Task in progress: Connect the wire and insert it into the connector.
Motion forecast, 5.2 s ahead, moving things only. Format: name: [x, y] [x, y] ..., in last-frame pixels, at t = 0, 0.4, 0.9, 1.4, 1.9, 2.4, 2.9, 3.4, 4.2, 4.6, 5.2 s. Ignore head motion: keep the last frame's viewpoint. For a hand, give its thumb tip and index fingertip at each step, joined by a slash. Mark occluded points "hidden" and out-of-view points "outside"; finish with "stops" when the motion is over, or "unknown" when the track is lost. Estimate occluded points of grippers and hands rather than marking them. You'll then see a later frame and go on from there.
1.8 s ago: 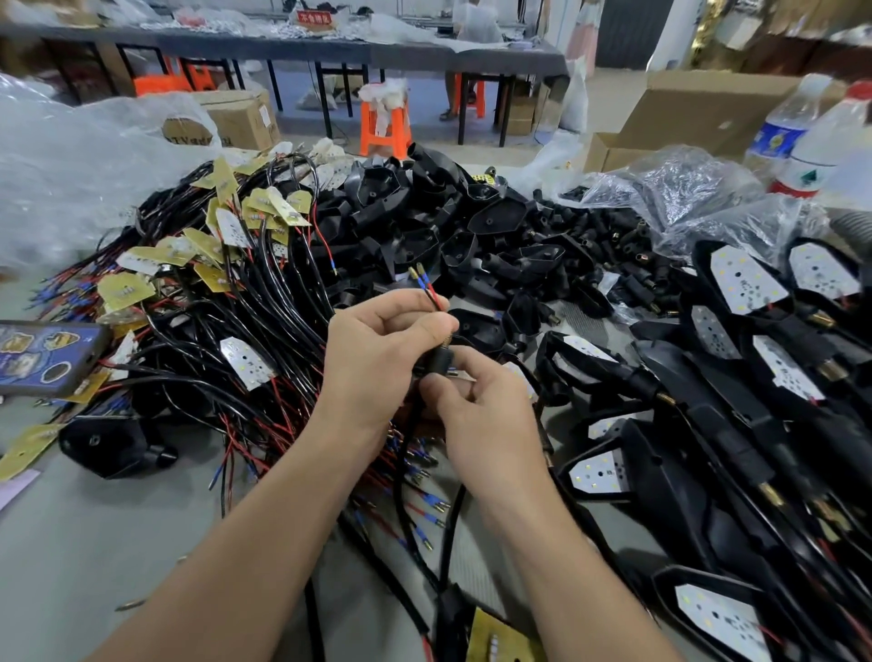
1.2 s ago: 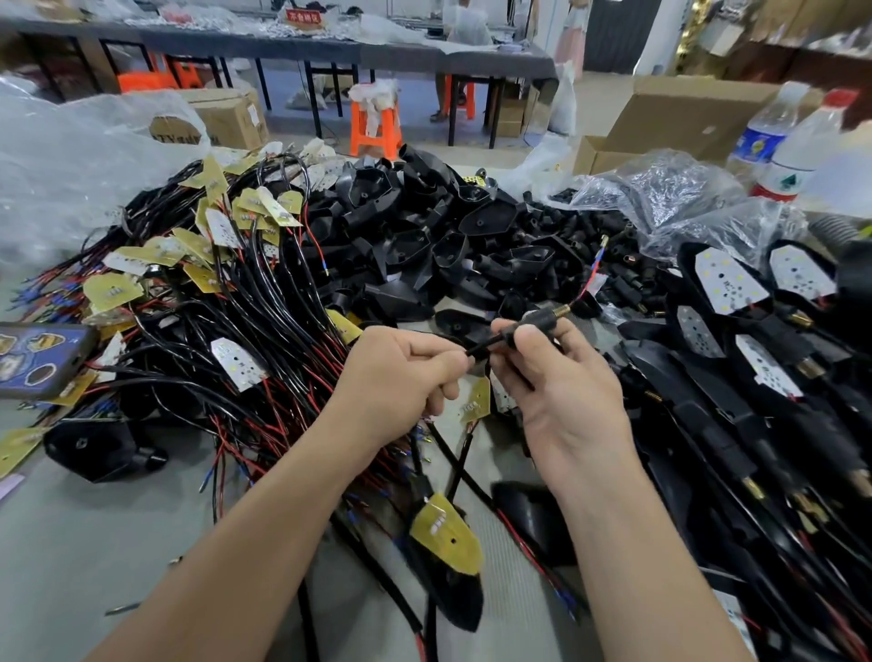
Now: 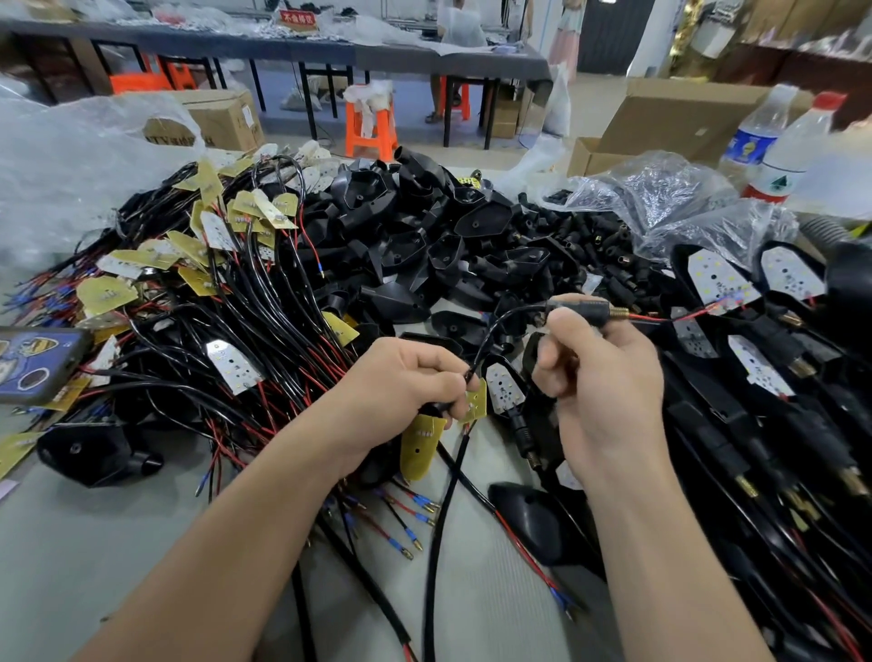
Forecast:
black lamp housing with wired LED board: [395, 448] [369, 432] [358, 443] [393, 438] [452, 377] [443, 368] [443, 327] [430, 339] [444, 341] [451, 339] [441, 337]
black connector stalk with brass thread: [583, 314] [578, 333] [549, 321] [499, 328] [567, 320] [537, 326] [560, 334] [541, 339] [562, 341] [570, 342] [553, 343]
left hand: [451, 389]/[460, 400] [430, 372]/[435, 395] [429, 396]/[438, 407] [454, 373]/[452, 388] [473, 423]/[475, 349] [454, 414]/[474, 353] [433, 341]/[437, 292] [416, 323]/[423, 310] [421, 347]/[415, 383] [423, 353]/[412, 378] [411, 303]/[438, 309]
right hand: [549, 318]/[554, 308] [533, 342]/[543, 333] [520, 318]/[516, 327] [467, 346]/[458, 350] [529, 318]/[526, 320] [488, 335]/[494, 326] [509, 324]/[517, 327] [490, 337]/[497, 334] [505, 325]/[517, 327] [512, 324]/[528, 323] [503, 326]/[509, 324]

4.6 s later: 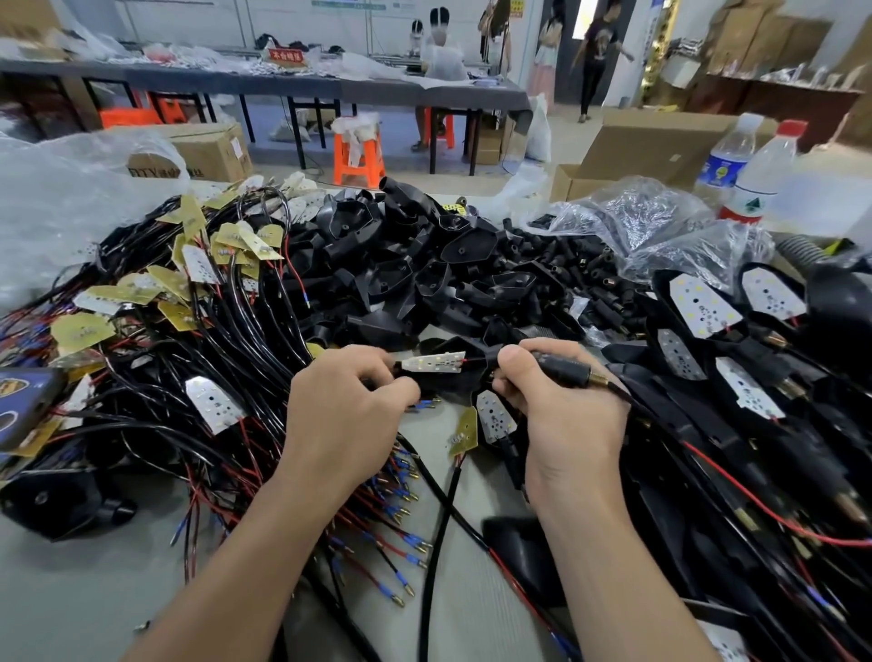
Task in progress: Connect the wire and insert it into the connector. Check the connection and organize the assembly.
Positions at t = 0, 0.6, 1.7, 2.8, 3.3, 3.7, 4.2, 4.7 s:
black lamp housing with wired LED board: [439, 369] [429, 367] [435, 366] [409, 373] [420, 373] [422, 387] [406, 384] [398, 389]
black connector stalk with brass thread: [559, 369] [542, 370] [545, 377] [493, 364] [510, 363] [505, 361] [486, 368] [478, 371]
left hand: [411, 384]/[400, 410] [398, 334]/[425, 339] [422, 354]/[440, 341] [403, 346]/[417, 342] [422, 384]/[435, 343] [426, 408]/[442, 362] [420, 379]/[444, 363] [410, 385]/[434, 368]
right hand: [500, 352]/[516, 351] [491, 354]/[497, 352] [488, 364]/[486, 347] [477, 387]/[480, 354] [499, 377]/[515, 348] [498, 380]/[505, 344] [480, 389]/[484, 354] [472, 393]/[473, 357]

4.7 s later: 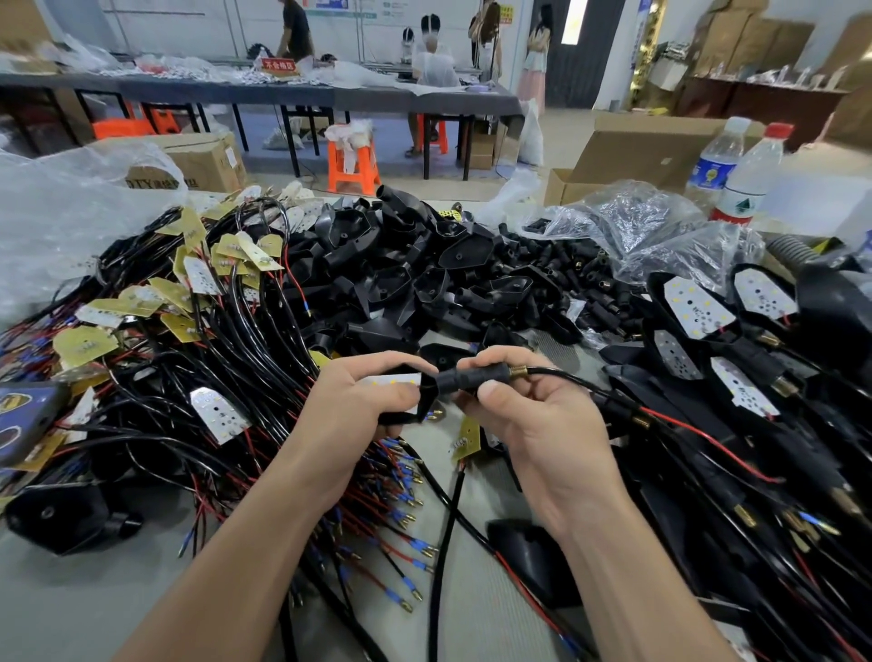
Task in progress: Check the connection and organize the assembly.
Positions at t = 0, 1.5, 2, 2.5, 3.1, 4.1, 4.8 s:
black lamp housing with wired LED board: [401, 394] [435, 381] [424, 371] [477, 365] [746, 302] stops
black connector stalk with brass thread: [480, 375] [499, 366] [494, 364] hidden hidden [812, 365] [812, 365]
LED board with black cable: hidden hidden hidden hidden hidden [299, 364] [468, 244]
left hand: [412, 390]/[435, 373] [420, 390]/[396, 403] [408, 371]/[426, 355] [463, 343]/[474, 372] [692, 403]/[715, 382] [310, 392]/[258, 324] [364, 382]/[391, 387]
right hand: [474, 397]/[474, 361] [487, 380]/[490, 353] [485, 372]/[478, 353] [564, 416]/[545, 347] [836, 384]/[820, 291] [319, 357]/[314, 346] [467, 270]/[459, 255]

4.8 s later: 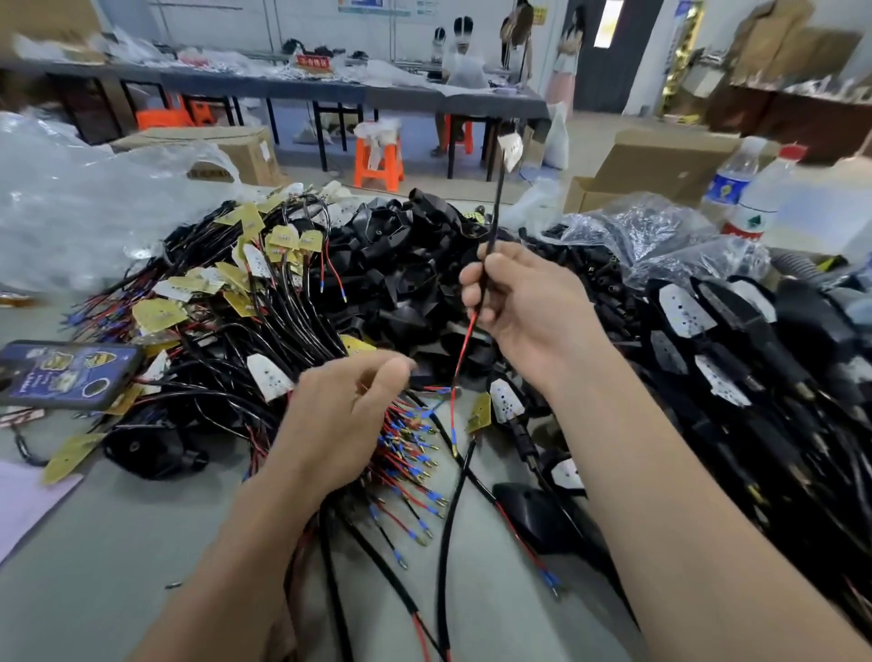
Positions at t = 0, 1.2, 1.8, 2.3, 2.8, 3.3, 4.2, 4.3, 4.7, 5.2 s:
LED board with black cable: [489, 246] [517, 319] [584, 328] [595, 334] [599, 331] [588, 327] [562, 327] [561, 327] [567, 308] [562, 300]
black plastic lamp housing: hidden [421, 350] [471, 400] [476, 405] [474, 391] [452, 356] [450, 352] [451, 351] [445, 359] [440, 356]
left hand: [396, 356]/[417, 363] [420, 354]/[436, 350] [442, 374]/[466, 368] [457, 388]/[467, 367] [449, 376]/[456, 363] [428, 353]/[426, 334] stops
right hand: [486, 268]/[481, 255] [481, 367]/[480, 337] [527, 358]/[532, 349] [539, 353]/[543, 343] [542, 353]/[544, 341] [515, 349]/[518, 339] [489, 358]/[469, 366] [488, 359]/[468, 364] [479, 332]/[461, 339] [470, 322]/[456, 330]

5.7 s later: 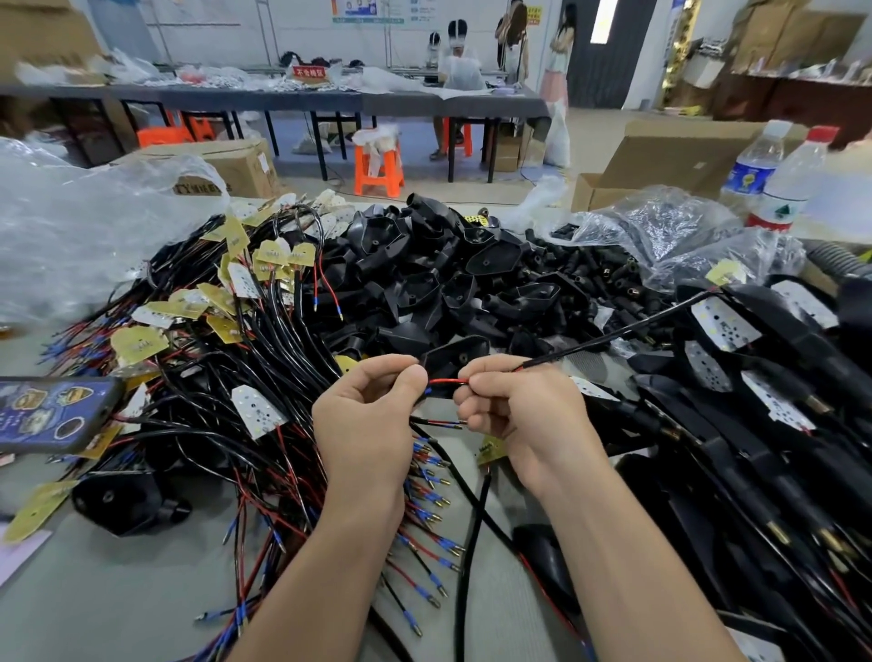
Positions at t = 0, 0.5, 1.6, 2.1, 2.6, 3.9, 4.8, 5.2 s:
LED board with black cable: [593, 341] [597, 345] [556, 297] [507, 302] [583, 366] [455, 355] [437, 369] [432, 375]
black plastic lamp housing: [454, 362] [465, 368] [482, 316] [580, 256] [564, 260] [440, 354] [423, 369] [445, 377]
left hand: [419, 369]/[417, 357] [425, 380]/[431, 362] [420, 391]/[428, 376] [384, 386]/[387, 371] [479, 435]/[504, 413] [438, 369]/[462, 347] [442, 390]/[447, 368] [411, 356]/[403, 372]
right hand: [473, 387]/[459, 377] [479, 396]/[455, 389] [477, 331]/[480, 310] [546, 267]/[540, 257] [555, 255]/[533, 251] [490, 410]/[499, 426] [481, 392]/[480, 395] [472, 401]/[476, 412]

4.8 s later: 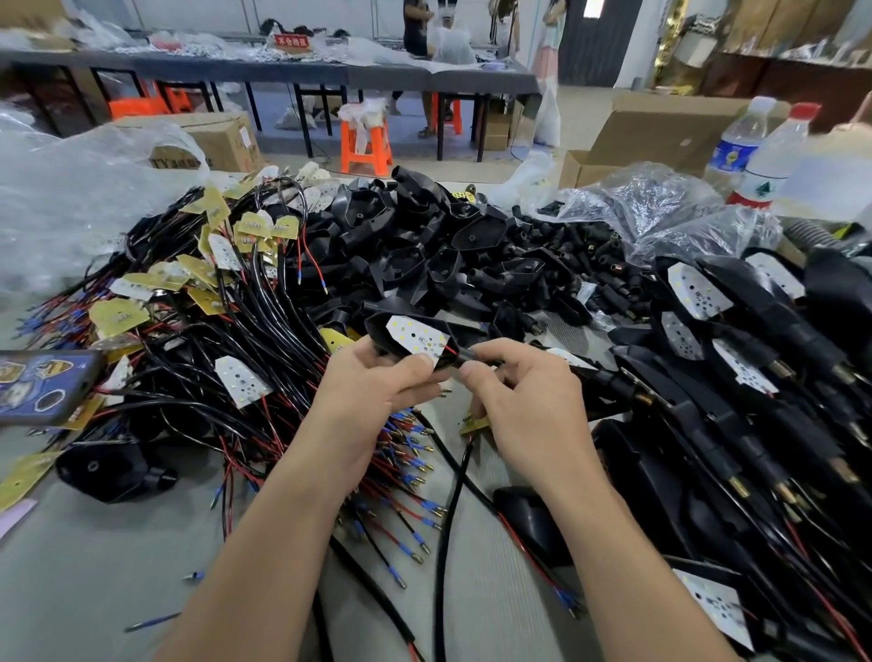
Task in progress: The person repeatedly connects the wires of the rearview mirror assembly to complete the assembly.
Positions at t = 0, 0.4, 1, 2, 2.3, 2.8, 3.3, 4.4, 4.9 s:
LED board with black cable: [420, 340] [414, 345] [426, 339] [415, 349] [419, 334] [414, 358] [438, 361] [466, 474] [471, 488]
black plastic lamp housing: [406, 340] [428, 347] [432, 352] [423, 364] [426, 351] [419, 361] [439, 365] [492, 578] [545, 613]
left hand: [425, 360]/[430, 340] [394, 326]/[386, 341] [408, 340]/[408, 340] [391, 329]/[398, 338] [404, 328]/[399, 323] [386, 341]/[421, 342] [421, 356]/[444, 344] [390, 327]/[419, 351] [400, 327]/[420, 326]
right hand: [463, 361]/[462, 364] [454, 370]/[458, 381] [475, 348]/[458, 364] [463, 352]/[454, 348] [468, 348]/[459, 350] [465, 361]/[455, 358] [477, 355]/[460, 346] [450, 413]/[423, 410] [450, 460]/[413, 465]

